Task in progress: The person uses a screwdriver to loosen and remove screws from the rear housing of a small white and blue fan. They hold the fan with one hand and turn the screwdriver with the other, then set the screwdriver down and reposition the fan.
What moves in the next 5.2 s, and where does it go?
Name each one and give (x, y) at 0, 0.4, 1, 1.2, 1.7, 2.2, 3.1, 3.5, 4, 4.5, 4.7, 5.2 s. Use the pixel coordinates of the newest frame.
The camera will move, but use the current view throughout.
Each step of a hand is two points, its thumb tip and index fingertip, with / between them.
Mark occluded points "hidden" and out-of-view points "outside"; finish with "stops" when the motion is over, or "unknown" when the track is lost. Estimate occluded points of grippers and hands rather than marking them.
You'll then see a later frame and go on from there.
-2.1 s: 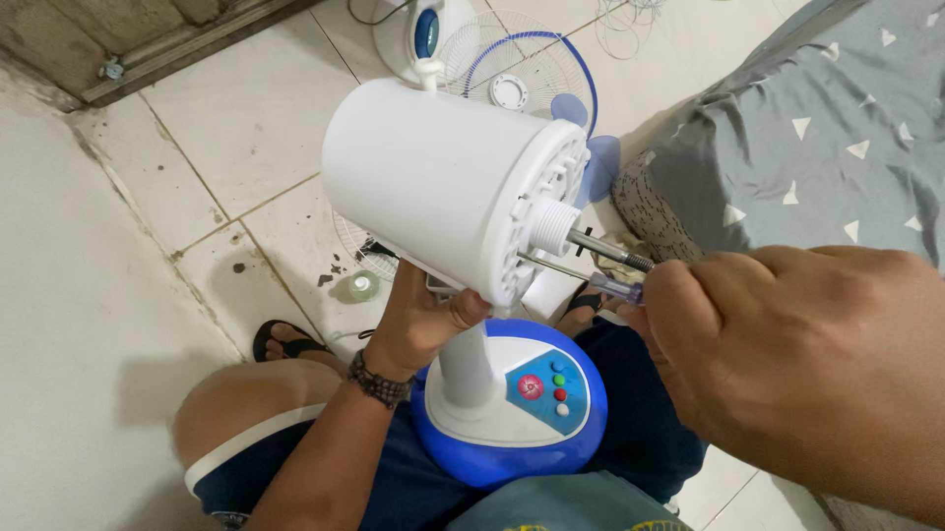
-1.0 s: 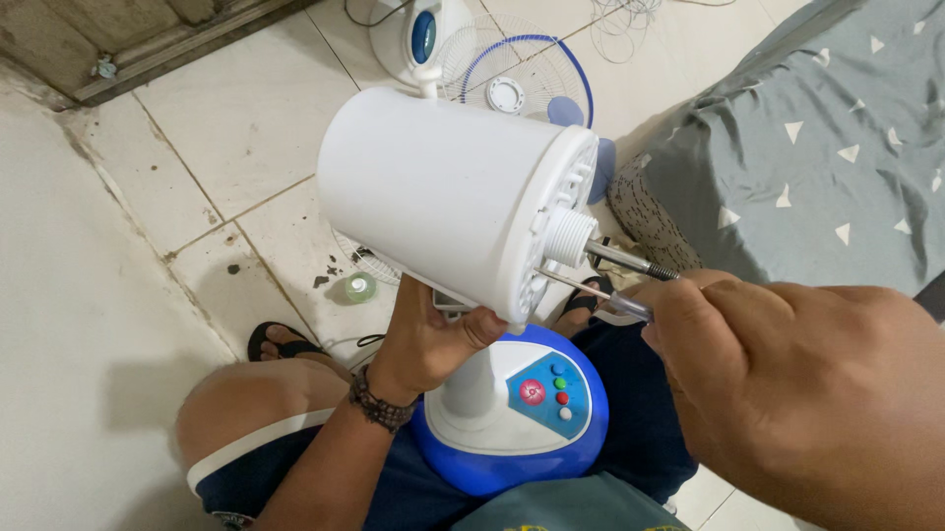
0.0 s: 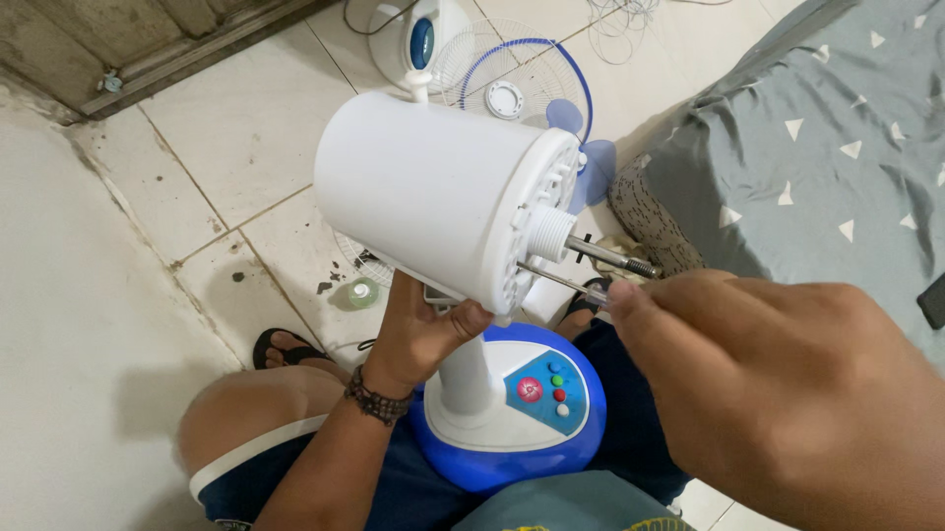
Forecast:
white and blue desk fan body: (461, 273) (458, 272) (459, 271) (454, 271) (453, 272) (453, 270) (448, 271) (449, 273) (451, 269) (449, 268) (448, 264) (447, 260)
clear purple-handled screwdriver: (596, 296) (594, 292) (610, 308) (599, 306) (615, 308) (620, 303) (609, 299) (610, 303) (606, 289) (604, 277) (586, 267) (591, 272)
small metal screw: hidden hidden hidden hidden hidden hidden (497, 257) (501, 260) (494, 253) (479, 247) (473, 239) (479, 239)
left hand: (489, 307)/(453, 227) (482, 307)/(463, 233) (482, 308)/(458, 231) (474, 308)/(452, 228) (473, 305)/(447, 227) (471, 302)/(455, 235) (461, 297)/(443, 234) (462, 298)/(449, 240) (459, 293)/(449, 237) (450, 285)/(441, 228) (444, 282)/(435, 227) (443, 277)/(435, 225)
right hand: (658, 334)/(640, 300) (641, 338)/(623, 291) (642, 344)/(642, 282) (658, 355)/(630, 314) (641, 344)/(666, 307) (638, 360)/(662, 278) (653, 345)/(705, 327) (670, 356)/(664, 318) (642, 323)/(691, 318) (605, 312)/(658, 248) (628, 264)/(663, 273) (611, 279)/(622, 267)

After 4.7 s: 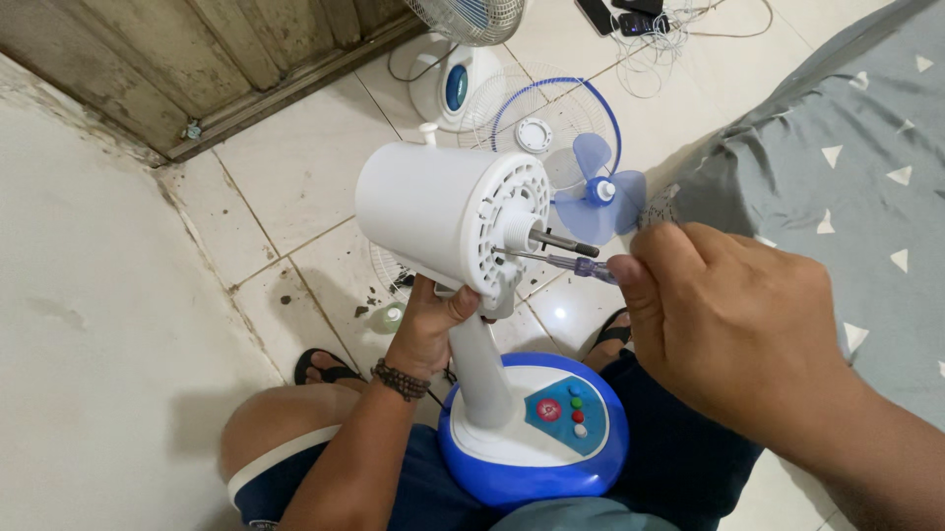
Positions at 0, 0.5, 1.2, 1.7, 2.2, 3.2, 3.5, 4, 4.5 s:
clear purple-handled screwdriver: (588, 267) (582, 264) (592, 269) (590, 272) (556, 265) (561, 270) (563, 271) (515, 303) (500, 296)
left hand: (471, 290)/(466, 244) (470, 286)/(465, 243) (475, 286)/(473, 240) (476, 287)/(472, 240) (478, 288)/(473, 240) (480, 289)/(479, 242) (477, 289)/(474, 239) (478, 291)/(487, 249) (476, 288)/(486, 246)
right hand: (624, 264)/(656, 272) (601, 271)/(606, 259) (621, 295)/(620, 247) (608, 300)/(620, 276) (590, 356)/(575, 261) (592, 295)/(553, 246) (571, 262)/(570, 245) (524, 278)/(511, 252) (507, 269)/(527, 268)

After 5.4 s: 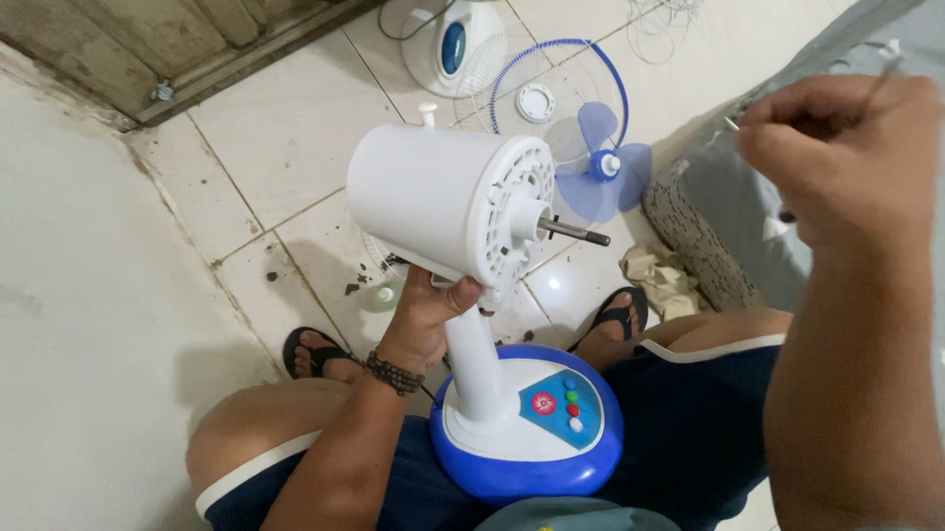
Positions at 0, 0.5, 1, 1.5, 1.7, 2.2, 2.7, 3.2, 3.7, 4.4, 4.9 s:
white and blue desk fan body: (472, 265) (472, 264) (464, 268) (463, 268) (473, 266) (468, 303) (458, 329) (454, 312) (475, 297) (462, 296) (465, 301)
clear purple-handled screwdriver: (883, 81) (696, 212) (625, 260) (589, 286) (590, 266) (642, 165) (545, 233) (459, 158) (484, 159) (587, 201) (583, 316)
small metal screw: (731, 124) (618, 226) (575, 265) hidden hidden hidden hidden hidden hidden hidden hidden
left hand: (473, 280)/(461, 227) (467, 282)/(458, 233) (468, 285)/(452, 254) (460, 284)/(444, 248) (467, 282)/(466, 242) (390, 275)/(430, 235) (354, 283)/(448, 237) (357, 287)/(472, 248) (293, 238)/(394, 172) (330, 228)/(401, 174) (331, 241)/(403, 182)
right hand: (748, 133)/(746, 136) (585, 260)/(590, 268) (580, 261)/(579, 262) (592, 258)/(592, 261) (585, 242)/(585, 247) (634, 167)/(621, 119) (551, 302)/(501, 173) (524, 287)/(441, 152) (524, 276)/(461, 151) (579, 239)/(563, 163) (597, 346)/(582, 296)

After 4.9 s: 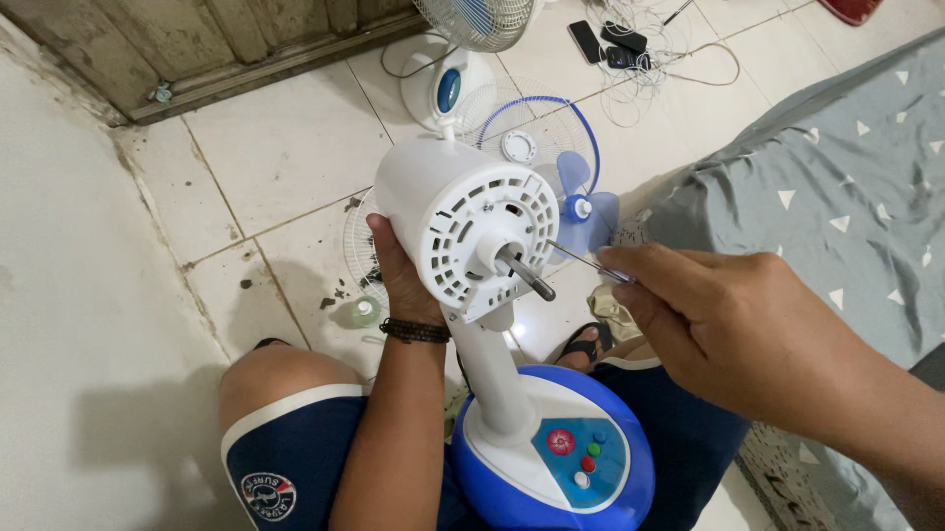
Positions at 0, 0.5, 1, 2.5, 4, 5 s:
clear purple-handled screwdriver: (608, 271) (596, 260) (613, 262) (600, 258) (608, 257) (608, 250)
right hand: (621, 294)/(607, 257) (613, 282)/(601, 250) (636, 274)/(659, 290) (667, 308)/(690, 304) (645, 274)/(660, 310) (640, 280)/(680, 288)

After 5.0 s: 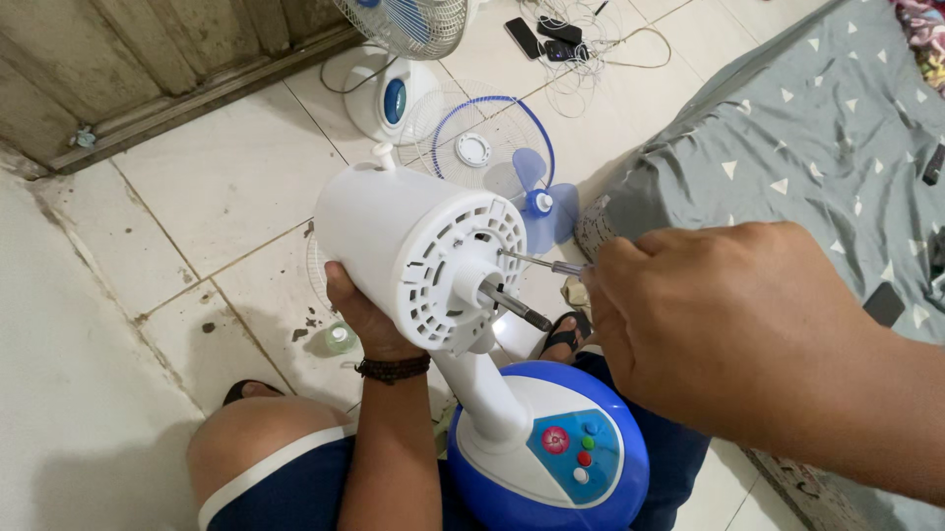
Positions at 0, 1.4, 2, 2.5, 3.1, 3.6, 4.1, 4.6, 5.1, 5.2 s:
clear purple-handled screwdriver: (571, 268) (586, 285) (577, 291) (585, 281) (578, 299) (584, 294) (592, 285) (582, 296) (588, 288) (594, 286)
right hand: (606, 296)/(646, 300) (601, 301)/(645, 316) (633, 326)/(633, 299) (618, 299)/(677, 318) (646, 325)/(647, 296) (645, 299)/(632, 280) (616, 320)/(654, 288) (626, 314)/(656, 300) (585, 313)/(616, 279) (596, 303)/(653, 290)

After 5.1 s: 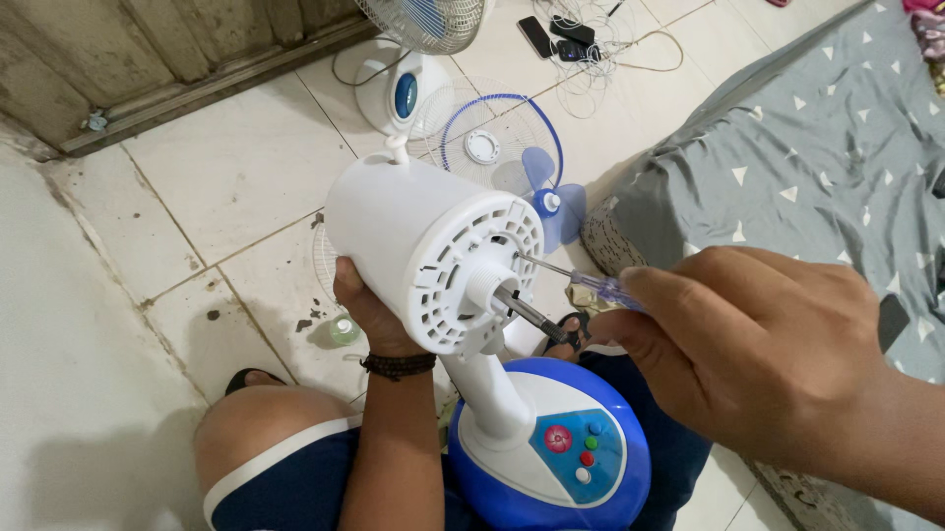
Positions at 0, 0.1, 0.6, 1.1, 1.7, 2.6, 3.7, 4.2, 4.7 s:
small metal screw: (520, 255) (518, 251) (519, 254) (519, 255) (517, 247) (536, 245) (516, 248) (531, 249) (517, 248)
left hand: (340, 265)/(393, 205) (337, 260)/(387, 201) (338, 263)/(393, 207) (337, 263)/(390, 205) (334, 269)/(390, 206) (322, 270)/(386, 203) stops
right hand: (605, 314)/(637, 281) (614, 305)/(673, 294) (625, 314)/(667, 299) (618, 348)/(637, 296) (615, 316)/(678, 312) (631, 331)/(648, 284) (633, 327)/(704, 321) (668, 350)/(678, 327) (641, 314)/(705, 316)

